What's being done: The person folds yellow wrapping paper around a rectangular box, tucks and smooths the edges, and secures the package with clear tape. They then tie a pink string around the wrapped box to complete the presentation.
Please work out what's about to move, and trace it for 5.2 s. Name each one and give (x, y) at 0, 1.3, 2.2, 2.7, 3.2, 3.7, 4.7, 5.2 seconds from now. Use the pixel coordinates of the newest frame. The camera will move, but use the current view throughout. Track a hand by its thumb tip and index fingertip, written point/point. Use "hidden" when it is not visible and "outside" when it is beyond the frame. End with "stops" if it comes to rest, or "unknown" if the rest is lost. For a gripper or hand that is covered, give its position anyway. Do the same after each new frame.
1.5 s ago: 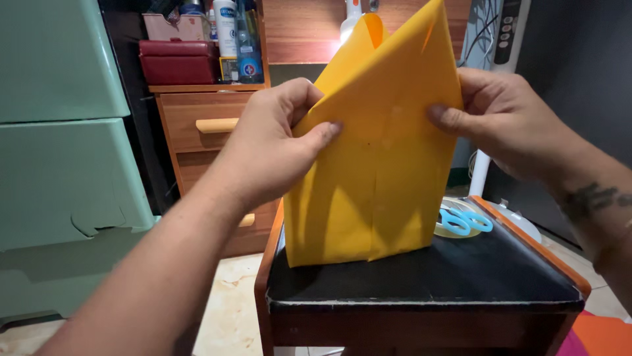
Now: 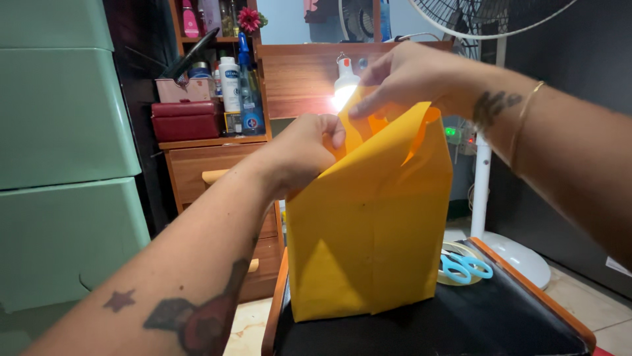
left hand: (360, 175)/(337, 148) (334, 137)/(317, 125) (305, 183)/(305, 183) (340, 170)/(329, 157) (342, 135)/(323, 124) (343, 157)/(346, 161) (376, 143)/(386, 141) (376, 128)/(366, 125)
right hand: (359, 117)/(361, 101) (346, 120)/(344, 112) (357, 113)/(352, 111) (414, 134)/(401, 132) (401, 162)/(395, 164) (419, 150)/(396, 147) (416, 145)/(393, 140) (394, 109)/(379, 123)

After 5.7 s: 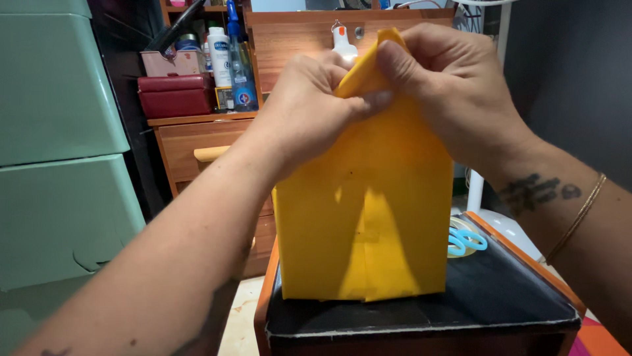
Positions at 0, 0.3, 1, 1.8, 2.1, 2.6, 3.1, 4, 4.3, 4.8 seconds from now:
left hand: (391, 98)/(382, 101) (387, 105)/(377, 112) (353, 150)/(358, 145) (354, 145)/(356, 145) (357, 147)/(355, 151) (322, 155)/(321, 134) (311, 161)/(303, 155) (401, 93)/(398, 86) (407, 92)/(400, 85) (401, 52)/(374, 57)
right hand: (385, 52)/(366, 60) (368, 75)/(364, 67) (416, 165)/(415, 149) (455, 157)/(442, 154) (444, 160)/(437, 157) (386, 152)/(376, 139) (387, 150)/(377, 134) (380, 152)/(370, 131) stops

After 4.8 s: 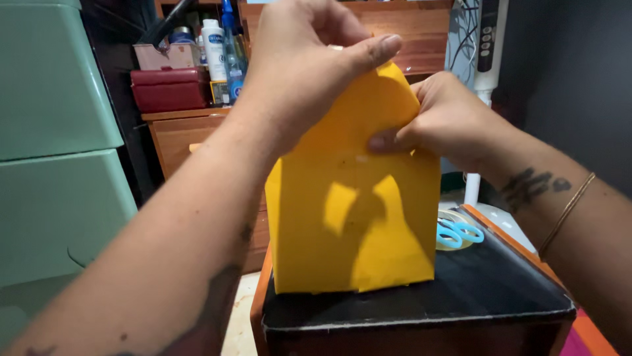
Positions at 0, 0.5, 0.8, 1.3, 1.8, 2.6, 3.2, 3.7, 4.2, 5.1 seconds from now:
box wrapped in yellow paper: (355, 193) (357, 192) (361, 193) (360, 193) (352, 191) (353, 191) (354, 196) (359, 199) (346, 137) (350, 172)
left hand: (394, 42)/(367, 47) (375, 17)/(372, 36) (402, 95)/(372, 43) (401, 30)/(394, 37) (369, 116)/(372, 106) (347, 63)/(349, 89) (357, 93)/(358, 59) (345, 104)/(345, 48) (329, 78)/(334, 63) (333, 132)/(332, 95)
right hand: (375, 146)/(366, 129) (374, 144)/(364, 127) (377, 148)/(369, 133) (373, 144)/(365, 129) (435, 140)/(431, 144) (408, 75)/(395, 67) (391, 111)/(380, 66) (393, 93)/(388, 56) (378, 64)/(380, 31) (383, 123)/(378, 88)

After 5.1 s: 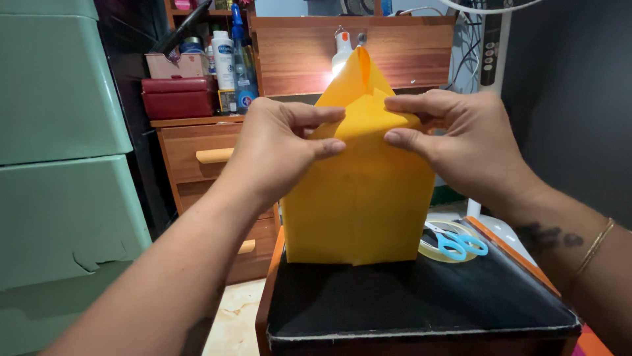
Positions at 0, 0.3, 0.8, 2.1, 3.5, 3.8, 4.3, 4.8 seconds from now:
left hand: (340, 146)/(340, 110) (338, 140)/(335, 116) (348, 147)/(336, 143) (337, 118)/(325, 137) (332, 131)/(312, 140) (339, 127)/(322, 137) (344, 98)/(347, 84) (342, 101)/(345, 96)
right hand: (388, 138)/(384, 105) (385, 137)/(386, 106) (390, 143)/(386, 127) (385, 112)/(384, 121) (376, 119)/(381, 132) (374, 121)/(379, 130) (390, 99)/(394, 64) (380, 99)/(387, 78)

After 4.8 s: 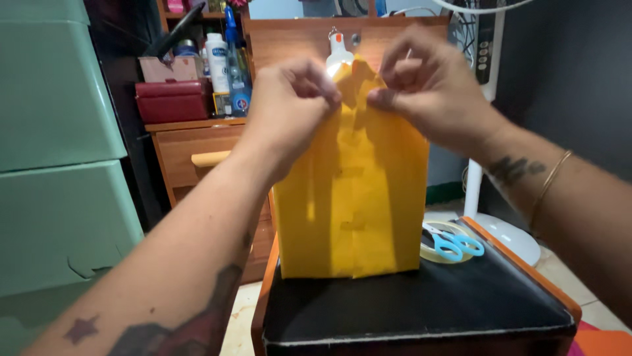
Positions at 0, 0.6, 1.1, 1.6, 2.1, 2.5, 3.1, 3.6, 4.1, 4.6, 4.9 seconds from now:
box wrapped in yellow paper: (351, 190) (355, 191) (353, 190) (355, 191) (356, 192) (356, 197) (359, 199) (363, 204) stops
left hand: (334, 99)/(338, 93) (348, 94)/(350, 74) (348, 97)/(342, 89) (343, 93)/(334, 88) (352, 118)/(340, 87) (353, 129)/(344, 103) (359, 124)/(357, 111) (358, 133)/(357, 102) (356, 127)/(356, 117) (355, 123)/(351, 130) (354, 125)/(348, 123)
right hand: (372, 96)/(379, 76) (365, 99)/(358, 73) (356, 99)/(358, 89) (364, 87)/(369, 81) (365, 89)/(367, 91) (363, 97)/(368, 108) (373, 104)/(362, 117) (373, 99)/(366, 106) (377, 122)/(373, 113) (379, 118)/(381, 108) (388, 122)/(387, 109)

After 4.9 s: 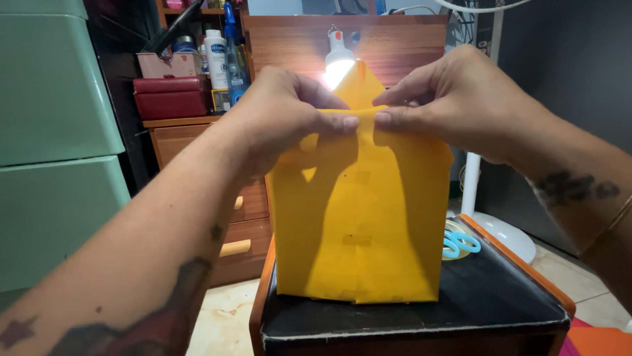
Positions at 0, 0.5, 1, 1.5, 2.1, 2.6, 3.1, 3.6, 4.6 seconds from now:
left hand: (352, 123)/(346, 121) (351, 119)/(344, 116) (354, 120)/(341, 129) (332, 126)/(319, 135) (396, 176)/(371, 149) (340, 141)/(317, 130) (350, 116)/(342, 127) (340, 120)/(340, 133) (338, 144)/(308, 140)
right hand: (385, 120)/(384, 108) (373, 143)/(379, 122) (388, 112)/(384, 117) (377, 125)/(376, 126) (371, 129)/(382, 123) (385, 139)/(385, 131) (388, 100)/(382, 122) (392, 123)/(393, 121) (371, 152)/(368, 154)

